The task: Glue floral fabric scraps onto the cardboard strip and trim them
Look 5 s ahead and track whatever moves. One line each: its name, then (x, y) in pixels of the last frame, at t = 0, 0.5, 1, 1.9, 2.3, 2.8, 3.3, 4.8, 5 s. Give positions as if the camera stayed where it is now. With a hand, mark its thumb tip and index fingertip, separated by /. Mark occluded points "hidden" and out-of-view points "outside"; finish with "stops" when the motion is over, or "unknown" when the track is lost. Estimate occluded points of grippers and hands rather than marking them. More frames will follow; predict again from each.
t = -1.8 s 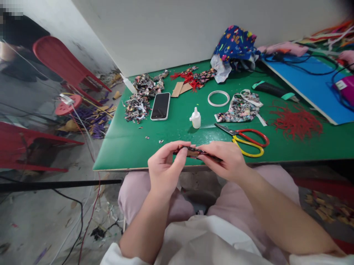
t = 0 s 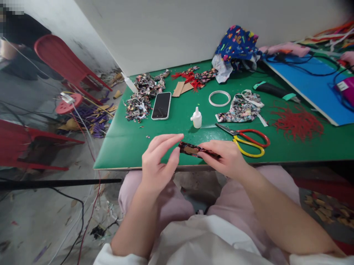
cardboard strip with floral fabric: (197, 151) (198, 150) (199, 149) (198, 147) (198, 147) (193, 150) (197, 147) (152, 105) (143, 103)
left hand: (177, 149)/(185, 137) (192, 161)/(197, 140) (192, 162)/(191, 135) (189, 151)/(177, 129) (191, 150)/(187, 137) (190, 149)/(186, 144) (192, 154)/(184, 137) (150, 101)/(154, 94) (138, 96)/(142, 85)
right hand: (200, 154)/(196, 151) (200, 152)/(198, 149) (200, 150)/(199, 148) (201, 148)/(199, 146) (201, 150)/(200, 147) (199, 156)/(194, 151) (200, 149)/(198, 147) (204, 118)/(205, 111) (189, 124)/(198, 109)

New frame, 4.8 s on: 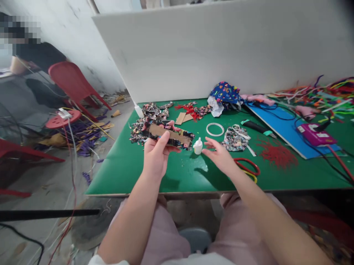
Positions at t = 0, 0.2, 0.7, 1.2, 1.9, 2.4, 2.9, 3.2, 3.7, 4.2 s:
cardboard strip with floral fabric: (170, 136) (161, 133) (155, 136) (171, 139) (164, 141) (152, 137) (165, 141) (170, 146) (177, 151) (178, 152)
small white glue bottle: (198, 146) (197, 144) (203, 122) (211, 121) (192, 141) stops
red and yellow handled scissors: (245, 168) (245, 168) (245, 168) (245, 168) (245, 168) (237, 165) (242, 167) (228, 167) (227, 168) (226, 170)
left hand: (170, 134)/(172, 127) (159, 128)/(162, 119) (156, 133)/(155, 124) (171, 136)/(171, 128) (167, 138)/(166, 129) (157, 133)/(157, 128) (169, 138)/(172, 133) (175, 143)/(179, 139) (181, 147)/(187, 144) (184, 149)/(189, 146)
right hand: (206, 146)/(206, 139) (192, 149)/(199, 136) (190, 133)/(196, 128) (200, 131)/(206, 129) (195, 151)/(198, 140) (238, 167)/(239, 165) (230, 178)/(237, 162) (222, 175)/(227, 158) (225, 176)/(229, 161) (227, 177)/(231, 162)

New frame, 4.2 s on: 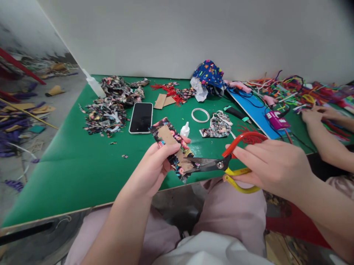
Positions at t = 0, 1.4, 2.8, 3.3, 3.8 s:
red and yellow handled scissors: (230, 164) (245, 149) (232, 146) stops
left hand: (181, 144)/(187, 140) (180, 143)/(184, 140) (154, 131)/(158, 138) (185, 148)/(187, 150) (177, 139)/(177, 134)
right hand: (229, 172)/(234, 155) (236, 161)/(244, 148) (176, 139)/(180, 143) (181, 137)/(183, 139) (180, 137)/(182, 132)

